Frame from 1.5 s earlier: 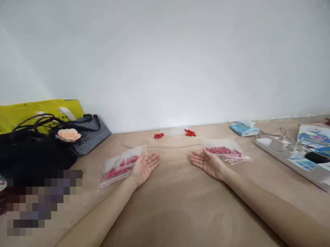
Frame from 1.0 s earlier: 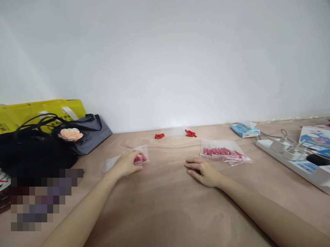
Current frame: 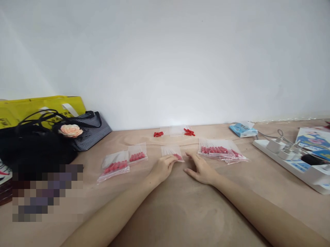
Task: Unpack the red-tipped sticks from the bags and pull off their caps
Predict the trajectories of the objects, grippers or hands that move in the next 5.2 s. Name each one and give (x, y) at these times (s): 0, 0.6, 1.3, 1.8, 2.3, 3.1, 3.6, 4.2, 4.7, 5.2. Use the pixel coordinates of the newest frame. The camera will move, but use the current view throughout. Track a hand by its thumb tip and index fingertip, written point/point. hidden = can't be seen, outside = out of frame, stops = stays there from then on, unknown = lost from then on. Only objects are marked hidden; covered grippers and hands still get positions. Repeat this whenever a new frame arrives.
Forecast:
clear zip bag: (171, 154) (173, 154) (173, 154) (175, 155) (176, 155) (172, 165) (173, 164) (172, 163) stops
left hand: (175, 161)/(180, 161) (168, 165)/(171, 167) (169, 165)/(173, 164) (169, 166)/(172, 168) (172, 167)/(173, 170) (172, 171)/(172, 156) (171, 168)/(173, 160) (170, 168)/(172, 159) stops
right hand: (186, 170)/(184, 155) (176, 166)/(175, 166) (176, 164)/(176, 166) (178, 166)/(177, 168) (177, 163)/(177, 166) (186, 163)/(184, 168) (183, 164)/(182, 163) (182, 165)/(178, 164) (177, 172)/(176, 166) (178, 172)/(181, 166)

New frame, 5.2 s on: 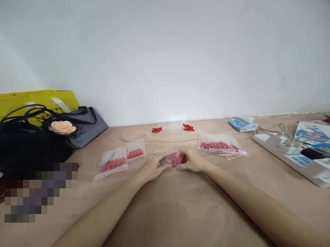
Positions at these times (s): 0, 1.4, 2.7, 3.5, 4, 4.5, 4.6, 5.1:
bunch of red-tipped sticks: (178, 159) (195, 153) (193, 148) stops
pair of red-tipped sticks: hidden (166, 155) (166, 155) (172, 160) (179, 161) (192, 143) (193, 143) (191, 147)
left hand: (171, 166)/(170, 155) (163, 160)/(161, 153) (165, 162)/(168, 157) stops
right hand: (178, 168)/(181, 162) (196, 155)/(197, 154) (179, 160)/(176, 156) (176, 162)/(177, 159) (182, 165)/(183, 161) (197, 143)/(198, 141) (197, 143)/(198, 141) (194, 145)/(190, 148)

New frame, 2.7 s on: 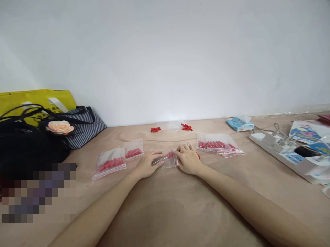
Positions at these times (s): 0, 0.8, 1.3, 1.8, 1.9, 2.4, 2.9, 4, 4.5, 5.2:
clear zip bag: (164, 160) (166, 161) (166, 160) (168, 159) (167, 159) (163, 158) (163, 158) (159, 157) (160, 156) (110, 154)
pair of red-tipped sticks: (166, 156) (170, 159) (176, 160) (190, 143) (190, 143) (189, 146) (185, 147) stops
right hand: (177, 159)/(174, 155) (174, 161)/(176, 159) (180, 164)/(181, 161) (194, 142)/(195, 141) (195, 142)/(195, 141) (191, 144)/(188, 147) (184, 159)/(184, 160) (186, 163)/(185, 162) (188, 163)/(187, 166) (189, 164)/(187, 167)

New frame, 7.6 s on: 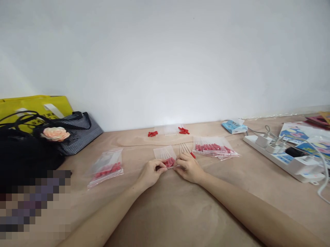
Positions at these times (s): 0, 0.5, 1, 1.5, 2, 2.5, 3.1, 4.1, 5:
clear zip bag: (165, 156) (165, 156) (165, 155) (166, 155) (165, 157) (158, 161) (160, 166) (160, 169) (157, 168)
bunch of red-tipped sticks: hidden hidden hidden hidden hidden hidden hidden (168, 167) (176, 162)
left hand: (166, 169)/(168, 171) (168, 166)/(170, 169) (167, 166)/(169, 168) (168, 166)/(170, 169) (162, 162)/(163, 165) (163, 167)/(166, 169) (160, 170)/(158, 162) (158, 174)/(155, 166) (157, 174)/(159, 165)
right hand: (176, 167)/(175, 168) (176, 168)/(176, 170) (171, 168)/(170, 168) (173, 166)/(170, 169) (171, 169)/(169, 172) (175, 166)/(174, 166) (170, 174)/(168, 166) (173, 173)/(171, 169) (176, 164)/(178, 160)

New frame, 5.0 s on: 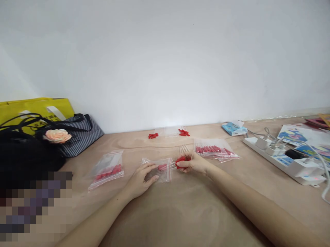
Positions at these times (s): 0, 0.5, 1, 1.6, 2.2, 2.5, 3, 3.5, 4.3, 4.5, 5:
bunch of red-tipped sticks: (177, 163) (190, 141) (175, 149) (175, 151) (172, 155) (174, 155) (176, 155) stops
pair of red-tipped sticks: (160, 168) (160, 168) (160, 168) (160, 168) (160, 168) (160, 168) (160, 168) (160, 168) (168, 167) (180, 152) (187, 150)
right hand: (176, 165)/(178, 162) (191, 141)/(191, 140) (176, 158)/(173, 158) (174, 161)/(175, 161) (173, 163)/(174, 165) (174, 161)/(175, 164) (172, 163)/(174, 162) (168, 168)/(169, 166) (172, 169)/(170, 167) (183, 154)/(185, 151) (188, 152)/(184, 151)

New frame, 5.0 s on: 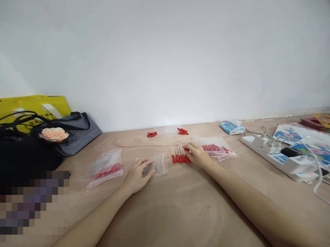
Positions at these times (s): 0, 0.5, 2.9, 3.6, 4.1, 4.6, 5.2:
clear zip bag: (154, 165) (154, 166) (133, 151) stops
clear zip bag of red-tipped sticks: (106, 169) (106, 169) (106, 168) (102, 168) (88, 159) (151, 170) (164, 177)
pair of red-tipped sticks: (186, 149) (186, 149) (192, 153) stops
left hand: (153, 170)/(153, 163) (153, 170)/(153, 163) (103, 157)/(99, 159) (98, 160)/(93, 163) (73, 159)/(74, 163) (139, 168)/(140, 167) (163, 183)/(162, 185)
right hand: (187, 151)/(183, 150) (181, 159)/(178, 156) (171, 187)/(168, 180) (171, 187)/(168, 179) (171, 186)/(167, 180) (172, 185)/(169, 180) (177, 173)/(175, 174)

